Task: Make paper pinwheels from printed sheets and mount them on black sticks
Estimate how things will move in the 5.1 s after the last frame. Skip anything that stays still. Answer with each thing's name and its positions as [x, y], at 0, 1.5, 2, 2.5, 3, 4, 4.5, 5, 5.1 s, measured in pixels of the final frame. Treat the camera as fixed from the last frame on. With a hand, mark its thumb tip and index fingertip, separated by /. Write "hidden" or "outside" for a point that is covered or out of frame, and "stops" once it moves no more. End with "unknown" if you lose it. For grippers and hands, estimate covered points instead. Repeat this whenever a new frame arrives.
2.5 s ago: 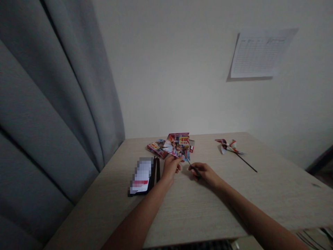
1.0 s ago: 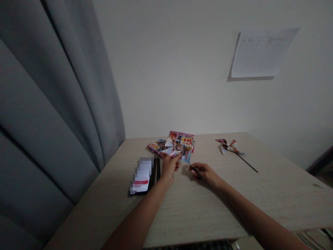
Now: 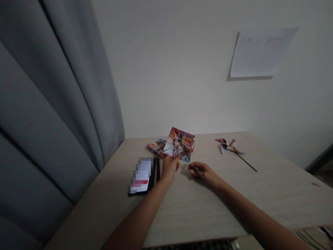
colorful printed paper square: [180, 144] [181, 144] [181, 144] [182, 145] [181, 145] [180, 148] [187, 160] [186, 157] [187, 157]
black-handled scissors: [191, 166] [192, 166] [192, 166] [192, 166] [192, 166] [205, 153] [206, 153] [203, 154] [203, 154]
left hand: [182, 153]/[178, 159] [184, 154]/[179, 160] [184, 154]/[179, 160] [184, 153]/[178, 161] [184, 154]/[179, 160] [181, 156]/[177, 159] [185, 168]/[183, 168] [182, 162]/[178, 164] [180, 159]/[177, 161]
right hand: [190, 172]/[189, 171] [190, 171]/[189, 170] [191, 171]/[189, 170] [190, 171]/[189, 170] [190, 171]/[189, 171] [202, 156]/[201, 152] [202, 156]/[203, 152] [202, 161]/[201, 155] [202, 161]/[201, 155]

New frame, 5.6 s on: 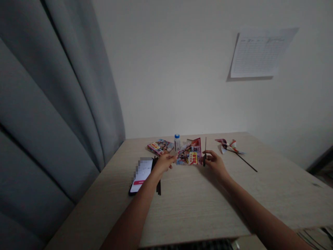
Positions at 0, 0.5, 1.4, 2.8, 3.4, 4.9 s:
colorful printed paper square: [189, 153] [192, 149] [189, 149] [188, 148] [183, 148] [175, 144]
black-handled scissors: [205, 153] [207, 153] [200, 157] [200, 157] [199, 157] [190, 168]
left hand: [179, 156]/[176, 160] [190, 163]/[190, 163] [189, 161]/[187, 161] [188, 161]/[187, 160] [182, 155]/[180, 155] [179, 154]/[176, 156]
right hand: [202, 158]/[203, 153] [202, 157]/[204, 152] [196, 162]/[198, 156] [196, 161]/[199, 156] [197, 159]/[196, 159] [189, 171]/[186, 174]

